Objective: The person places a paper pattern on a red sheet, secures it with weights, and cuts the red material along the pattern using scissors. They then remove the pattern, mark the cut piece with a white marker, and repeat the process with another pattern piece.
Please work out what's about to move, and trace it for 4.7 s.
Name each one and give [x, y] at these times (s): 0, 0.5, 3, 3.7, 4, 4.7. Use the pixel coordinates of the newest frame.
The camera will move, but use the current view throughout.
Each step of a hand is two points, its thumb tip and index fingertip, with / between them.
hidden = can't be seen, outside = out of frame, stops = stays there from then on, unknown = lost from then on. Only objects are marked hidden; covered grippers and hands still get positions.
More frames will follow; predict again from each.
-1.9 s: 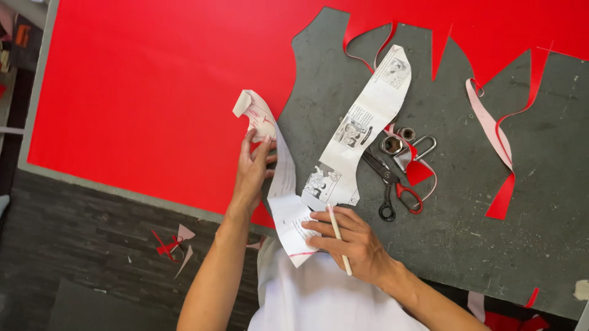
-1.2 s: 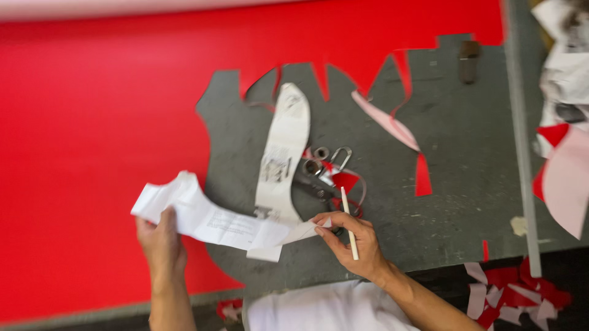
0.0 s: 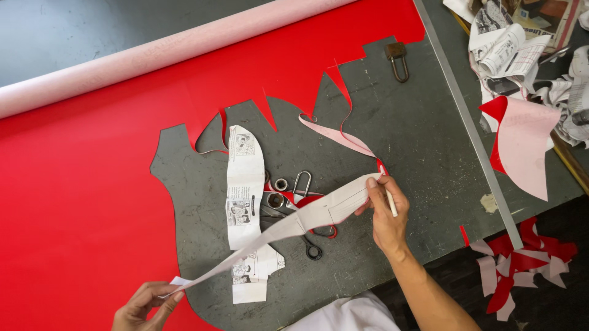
long curved paper pattern with red markings: [281, 230] [257, 245] [230, 218] stops
white marking pen: [388, 195] [383, 196] [502, 84] [516, 48] [446, 68] [372, 180]
pointed paper pattern with red writing: hidden hidden [473, 42] [462, 38] [374, 76] [328, 133]
paper pattern with comic panel and dark tip: hidden hidden hidden hidden [398, 129] [301, 176]
red-edged paper pattern with dark photo: hidden hidden [490, 72] [486, 51] [416, 61] [349, 193]
left hand: [177, 294]/[179, 291] [136, 287]/[146, 285] unknown
right hand: [372, 182]/[364, 183] [359, 191]/[358, 185] [485, 73]/[514, 56] [476, 53]/[487, 39] [412, 72]/[418, 55] [347, 182]/[347, 176]

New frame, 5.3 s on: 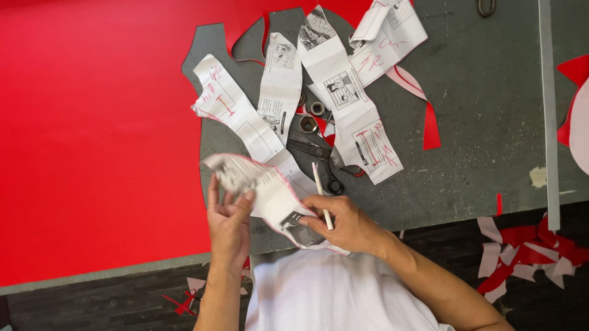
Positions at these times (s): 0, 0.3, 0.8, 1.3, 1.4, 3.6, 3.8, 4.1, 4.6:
white marking pen: [322, 196] [374, 161] [412, 95] outside [388, 66] [173, 217] [172, 217] [165, 220] [570, 221]
long metal ruler: [549, 115] [549, 115] [549, 115] [549, 115] [549, 115] hidden hidden hidden [529, 79]
pointed paper pattern with red writing: [387, 41] [387, 41] [383, 36] outside [301, 60] [127, 162] [131, 170] [113, 165] [141, 173]
red-edged paper pattern with dark photo: [274, 200] [352, 173] [458, 110] stops
left hand: [249, 196]/[218, 172] [219, 195]/[208, 179] [216, 218]/[212, 204] [216, 206]/[215, 196] [225, 196]/[224, 180] unknown
right hand: [302, 223]/[302, 209] [352, 166]/[343, 149] [406, 18]/[430, 10] outside [347, 65]/[345, 29] [141, 233]/[158, 228] [140, 238]/[158, 232] [135, 242]/[151, 232] [509, 189]/[531, 190]

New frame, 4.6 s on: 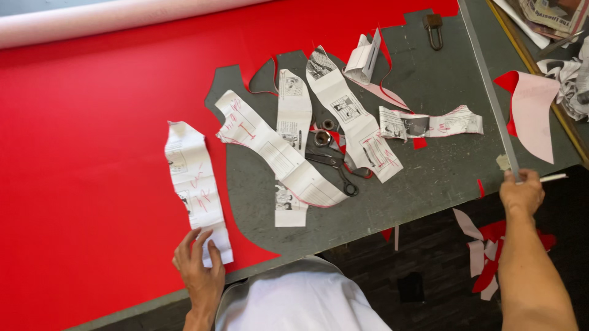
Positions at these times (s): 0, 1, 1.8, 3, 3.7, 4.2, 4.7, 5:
white marking pen: [548, 178] hidden [511, 241] [319, 221] [315, 219] [313, 214] [322, 181] [298, 187]
long metal ruler: [490, 87] [504, 196] [435, 141] [97, 305] [102, 303] [95, 305] [109, 299] [99, 300]
left hand: [212, 246]/[208, 233] [216, 247]/[206, 232] [188, 242]/[158, 229] [172, 285]/[163, 276] [171, 285]/[161, 277] [168, 286]/[159, 277] [164, 288]/[156, 277] [161, 288]/[152, 277]
right hand: [499, 164]/[514, 163] [497, 182]/[495, 194] [470, 241]/[482, 236] [305, 243]/[302, 231] [303, 243]/[301, 231] [302, 238]/[299, 227] [314, 194]/[310, 188] [299, 210]/[294, 203]

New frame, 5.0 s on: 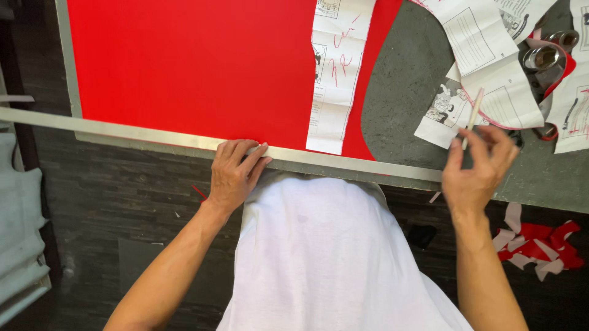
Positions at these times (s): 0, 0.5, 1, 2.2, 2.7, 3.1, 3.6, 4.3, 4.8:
white marking pen: [472, 118] [450, 122] stops
long metal ruler: [207, 143] [219, 146] stops
pointed paper pattern with red writing: [337, 64] [331, 69] [330, 67] [329, 69] [331, 41] stops
large metal socket: [541, 58] [541, 58] hidden hidden [518, 59] [521, 60] [335, 124] [323, 130] [323, 130]
small metal socket: [565, 40] [565, 40] [565, 40] [565, 40] [565, 40] [565, 40] [565, 40] [565, 40] [569, 21]
left hand: [270, 159]/[265, 144] [315, 141]/[327, 99] [313, 145]/[326, 98] [314, 148]/[326, 97] [311, 144]/[328, 88] [309, 143]/[327, 88] [310, 141]/[327, 83] [314, 66]/[326, 41] [322, 22]/outside
right hand: [453, 146]/[455, 136] [366, 151]/[374, 138] [331, 148]/[356, 112] [326, 151]/[353, 108] [501, 64]/[533, 53] [521, 50]/[530, 50] [336, 124]/[342, 110] [538, 54]/[564, 35] outside

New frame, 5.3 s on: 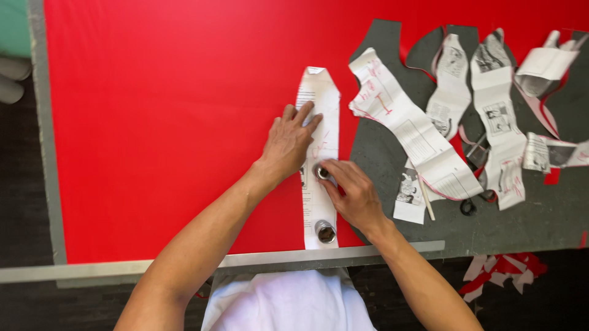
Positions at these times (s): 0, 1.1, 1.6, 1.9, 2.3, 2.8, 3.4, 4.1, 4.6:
white marking pen: [426, 199] [426, 199] [426, 199] [426, 199] [426, 199] [426, 199] [426, 199] [407, 243] [385, 250]
long metal ruler: [221, 261] [221, 261] [221, 261] [221, 261] [221, 261] [221, 261] [221, 261] [236, 249] [233, 250]
silver padlock: [476, 147] [499, 151] [376, 111] [330, 87] [319, 67] stops
left hand: [306, 139]/[318, 114] [310, 93]/[314, 59] [307, 97]/[310, 58] [304, 100]/[311, 55] [303, 98]/[308, 47] [281, 174]/[280, 155] [349, 287]/[353, 278] [352, 266]/[366, 242] [341, 278]/[332, 254]
right hand: [320, 181]/[321, 160] [508, 131]/[491, 141] [365, 125]/[375, 101] [318, 99]/[324, 70] [305, 80]/[310, 42] [416, 170]/[418, 163] [467, 214]/[471, 208] [423, 261]/[422, 249] [404, 270]/[407, 264]

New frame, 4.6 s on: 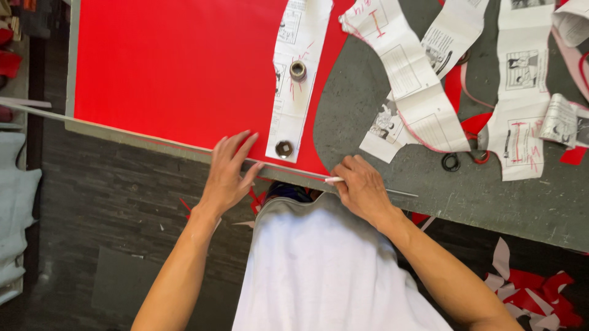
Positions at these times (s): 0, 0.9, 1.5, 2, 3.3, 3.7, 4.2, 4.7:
white marking pen: [336, 179] [434, 248] [441, 249] [441, 239] [444, 236] [444, 238] [446, 240] [427, 120]
long metal ruler: [202, 150] [383, 44] [368, 70] [356, 70] [361, 76] [362, 77] [364, 78] [364, 61]
left hand: [260, 163]/[253, 133] outside outside outside outside outside outside outside
right hand: [331, 181]/[337, 177] [432, 214]/[429, 232] [434, 206]/[433, 224] [425, 189]/[431, 199] [424, 185]/[439, 197] [425, 187]/[442, 198] [434, 197]/[448, 205] [408, 87]/[424, 72]

